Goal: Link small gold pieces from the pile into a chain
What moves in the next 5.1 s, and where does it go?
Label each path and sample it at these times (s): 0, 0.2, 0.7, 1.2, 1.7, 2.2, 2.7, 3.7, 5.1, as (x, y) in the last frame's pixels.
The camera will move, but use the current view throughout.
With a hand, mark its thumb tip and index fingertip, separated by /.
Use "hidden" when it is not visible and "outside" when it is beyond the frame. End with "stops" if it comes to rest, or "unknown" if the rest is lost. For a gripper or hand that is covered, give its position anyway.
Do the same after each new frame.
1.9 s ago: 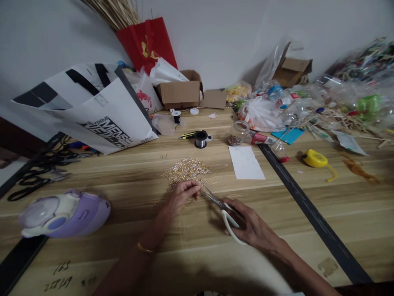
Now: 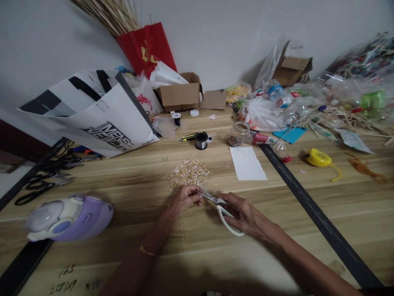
white-handled scissors: (223, 207) (223, 206) (224, 205) (225, 207) (240, 220) (240, 223) (246, 239) stops
thin gold chain: (195, 205) (194, 205) (194, 205) (196, 206) (194, 202) (191, 206) (199, 207) (193, 207) (177, 205)
left hand: (204, 198)/(204, 198) (205, 198)/(204, 198) (206, 197)/(204, 198) (207, 199)/(206, 199) (201, 189)/(199, 192) (204, 192)/(203, 195) (208, 196)/(206, 199) (169, 204)/(173, 206) (143, 196)/(139, 197)
right hand: (224, 218)/(215, 200) (224, 214)/(215, 198) (225, 213)/(213, 201) (227, 215)/(214, 199) (245, 227)/(231, 208) (246, 223)/(234, 214) (204, 206)/(202, 196) (220, 200)/(222, 203) (213, 208)/(213, 213)

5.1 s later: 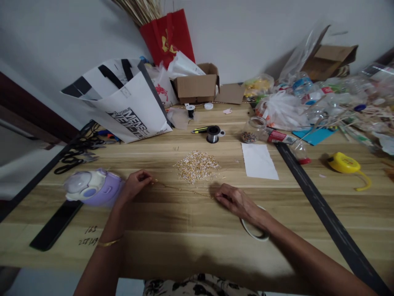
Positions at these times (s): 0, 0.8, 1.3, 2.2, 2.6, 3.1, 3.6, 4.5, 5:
thin gold chain: (185, 190) (183, 189) (181, 189) (176, 187) stops
left hand: (155, 178)/(151, 179) (143, 180)/(149, 178) unknown

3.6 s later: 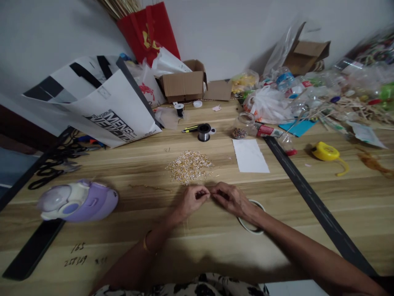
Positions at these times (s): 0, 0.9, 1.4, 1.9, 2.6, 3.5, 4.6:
right hand: (215, 196)/(212, 197) (214, 196)/(211, 197) (213, 196)/(211, 198) (214, 196)/(210, 196) (214, 199)/(210, 200) (213, 195)/(212, 196) (214, 178)/(215, 180)

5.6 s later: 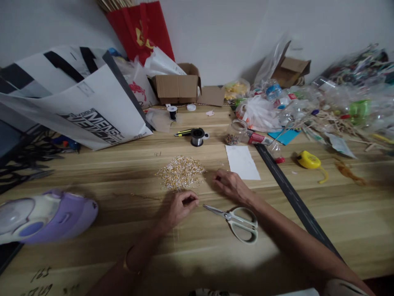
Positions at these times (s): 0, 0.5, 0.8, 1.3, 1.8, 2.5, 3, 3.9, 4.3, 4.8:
left hand: (199, 202)/(199, 204) (199, 203)/(198, 206) (198, 203)/(198, 205) (198, 202)/(197, 204) (197, 198)/(196, 201) (195, 199)/(195, 201) (194, 196)/(192, 199) (195, 197)/(193, 199) (196, 196)/(195, 199) (196, 193)/(194, 196)
right hand: (215, 181)/(215, 182) (198, 157)/(190, 152) (193, 154)/(192, 154) (206, 168)/(203, 169) (207, 192)/(204, 195) (208, 193)/(209, 195) (215, 187)/(217, 191) (196, 202)/(192, 200) (199, 201)/(197, 203) (205, 195)/(204, 197)

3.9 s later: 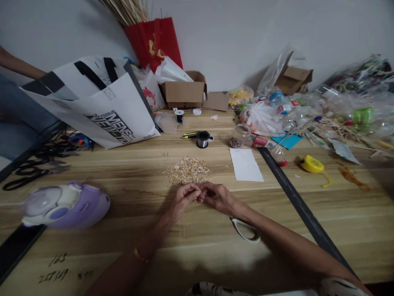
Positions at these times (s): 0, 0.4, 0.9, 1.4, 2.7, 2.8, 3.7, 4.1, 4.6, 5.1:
right hand: (203, 198)/(198, 196) (205, 198)/(203, 200) (211, 193)/(210, 194) (208, 195)/(208, 198) (207, 196)/(208, 200) (207, 196)/(208, 200) (207, 196)/(208, 200) (207, 198)/(208, 201) (208, 198)/(206, 192) (204, 199)/(204, 196)

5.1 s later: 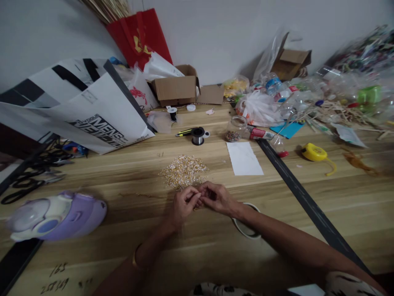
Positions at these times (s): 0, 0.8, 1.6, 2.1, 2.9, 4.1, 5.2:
left hand: (202, 195)/(200, 198) (200, 194)/(198, 197) (198, 192)/(198, 195) (197, 194)/(199, 194) (195, 200)/(197, 201) (193, 194)/(196, 193) (191, 184)/(193, 186)
right hand: (199, 199)/(200, 196) (201, 197)/(202, 200) (205, 190)/(205, 193) (207, 186)/(207, 189) (205, 192)/(205, 193) (206, 190)/(205, 193) (207, 188)/(206, 190)

